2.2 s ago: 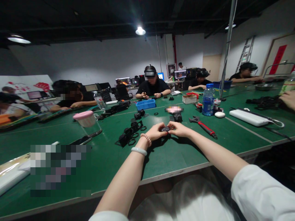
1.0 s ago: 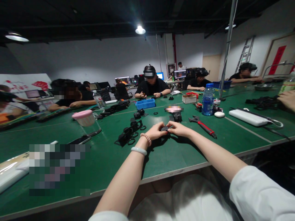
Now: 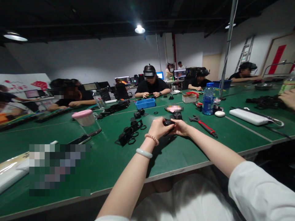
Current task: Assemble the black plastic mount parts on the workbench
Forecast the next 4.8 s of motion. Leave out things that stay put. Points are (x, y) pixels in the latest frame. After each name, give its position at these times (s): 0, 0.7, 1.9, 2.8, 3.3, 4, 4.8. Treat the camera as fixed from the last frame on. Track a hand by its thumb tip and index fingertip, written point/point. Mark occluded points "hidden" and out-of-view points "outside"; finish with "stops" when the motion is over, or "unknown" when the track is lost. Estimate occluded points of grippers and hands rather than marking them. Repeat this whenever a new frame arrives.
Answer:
left hand: (173, 125)/(166, 125) (168, 119)/(167, 123) (173, 133)/(171, 124) (173, 134)/(171, 124) (175, 132)/(170, 123) (173, 131)/(167, 123) (172, 131)/(167, 122)

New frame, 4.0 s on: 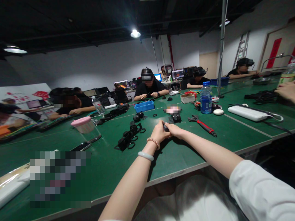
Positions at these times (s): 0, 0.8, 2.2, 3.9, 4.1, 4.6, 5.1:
right hand: (165, 123)/(164, 130) (165, 122)/(163, 128) (164, 122)/(162, 128) (167, 128)/(165, 128) (167, 130)/(166, 128) (168, 132)/(166, 128) (168, 132)/(166, 128)

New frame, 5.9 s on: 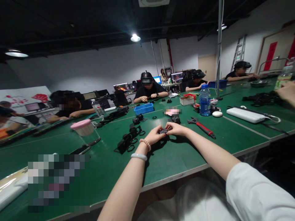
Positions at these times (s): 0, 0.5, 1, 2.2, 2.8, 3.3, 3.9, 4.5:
right hand: (167, 134)/(166, 130) (165, 127)/(163, 125) (166, 126)/(163, 126) (167, 128)/(166, 127) (167, 129)/(168, 128) stops

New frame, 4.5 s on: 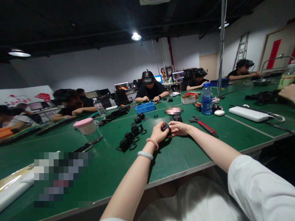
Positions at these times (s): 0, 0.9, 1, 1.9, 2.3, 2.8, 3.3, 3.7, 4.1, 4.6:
black plastic mount with pronged base: (167, 129) (169, 129) (170, 129) (174, 125) (175, 123) (176, 121) stops
right hand: (171, 128)/(169, 126) (171, 127)/(168, 125) (172, 127)/(170, 125) (173, 126)/(175, 126) (173, 129)/(176, 123) (176, 126)/(179, 120) (177, 125)/(180, 119) (178, 124)/(181, 119) (178, 123)/(181, 116) (178, 123)/(178, 117)

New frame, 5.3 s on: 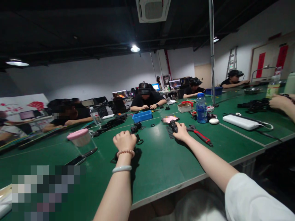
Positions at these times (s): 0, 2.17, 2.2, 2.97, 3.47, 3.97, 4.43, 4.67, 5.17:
black plastic mount with pronged base: (173, 128) (178, 131) stops
black plastic mount body: hidden (157, 150) (157, 150) (163, 146) (161, 146) (162, 145) (161, 143) (161, 144) (163, 142)
left hand: (134, 134)/(131, 134) (161, 145)/(154, 152) (161, 145)/(154, 152) (162, 142)/(161, 149) (163, 142)/(159, 149) (162, 145)/(162, 144) (162, 146)/(163, 142) stops
right hand: (175, 133)/(176, 122) (164, 152)/(161, 146) (163, 153)/(160, 145) (165, 150)/(166, 144) (161, 155)/(166, 147) (162, 151)/(166, 144) (163, 150)/(166, 143) (164, 150)/(166, 143) (165, 149)/(163, 136)

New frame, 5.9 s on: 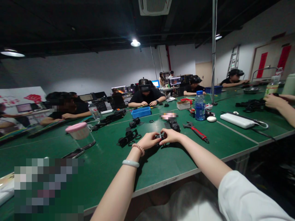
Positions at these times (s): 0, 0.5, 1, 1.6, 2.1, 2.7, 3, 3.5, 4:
black plastic ring: hidden (168, 143) (168, 143) (168, 143) (168, 143) (168, 140) (166, 138) (164, 136) (164, 137)
left hand: (161, 139)/(160, 138) (161, 138)/(160, 139) (159, 134)/(158, 130) (165, 145)/(162, 138) stops
right hand: (162, 145)/(161, 135) (164, 138)/(161, 134) (163, 139)/(162, 136) (163, 141)/(161, 137) (165, 145)/(162, 137) (168, 144)/(165, 138) (168, 143)/(161, 135) (165, 142)/(159, 131) (164, 145)/(161, 137)

